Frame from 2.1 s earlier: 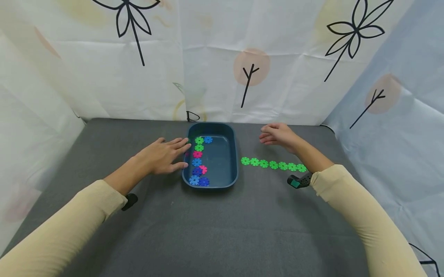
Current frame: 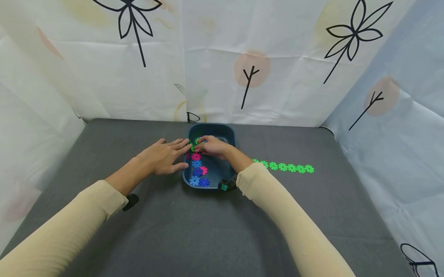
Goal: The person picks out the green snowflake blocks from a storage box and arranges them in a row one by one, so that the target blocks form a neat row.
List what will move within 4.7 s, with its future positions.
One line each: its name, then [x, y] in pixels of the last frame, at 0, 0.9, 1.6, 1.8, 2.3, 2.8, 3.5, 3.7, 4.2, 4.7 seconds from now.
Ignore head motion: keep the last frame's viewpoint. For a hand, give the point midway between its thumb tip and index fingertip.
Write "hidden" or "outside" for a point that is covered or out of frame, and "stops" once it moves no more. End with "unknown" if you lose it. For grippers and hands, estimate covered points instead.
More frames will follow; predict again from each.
green snowflake block: [194, 148] [194, 150] [223, 146] [236, 146] [283, 149] [307, 157] [319, 170] stops
right hand: [195, 144] [194, 148] [226, 143] [239, 144] [286, 146] [310, 154] [323, 167] [323, 167] [324, 165] [314, 154]

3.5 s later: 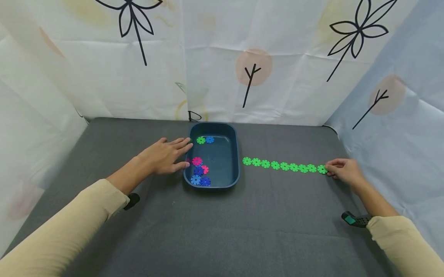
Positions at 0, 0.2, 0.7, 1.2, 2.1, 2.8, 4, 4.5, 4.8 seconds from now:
right hand: [326, 167] [326, 167] [327, 164] [317, 154] [237, 131] [209, 134] [203, 137] [199, 137] [196, 138]

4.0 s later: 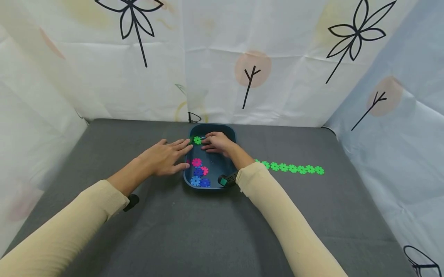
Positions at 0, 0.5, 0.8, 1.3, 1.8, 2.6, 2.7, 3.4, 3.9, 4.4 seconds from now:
green snowflake block: [198, 140] [195, 140] [194, 140] [192, 142] [192, 147] [193, 150] [194, 150] [198, 151] [237, 149] [281, 159]
right hand: [203, 138] [199, 139] [196, 139] [191, 141] [191, 143] [192, 145] [193, 145] [200, 144] [237, 141] [281, 152]

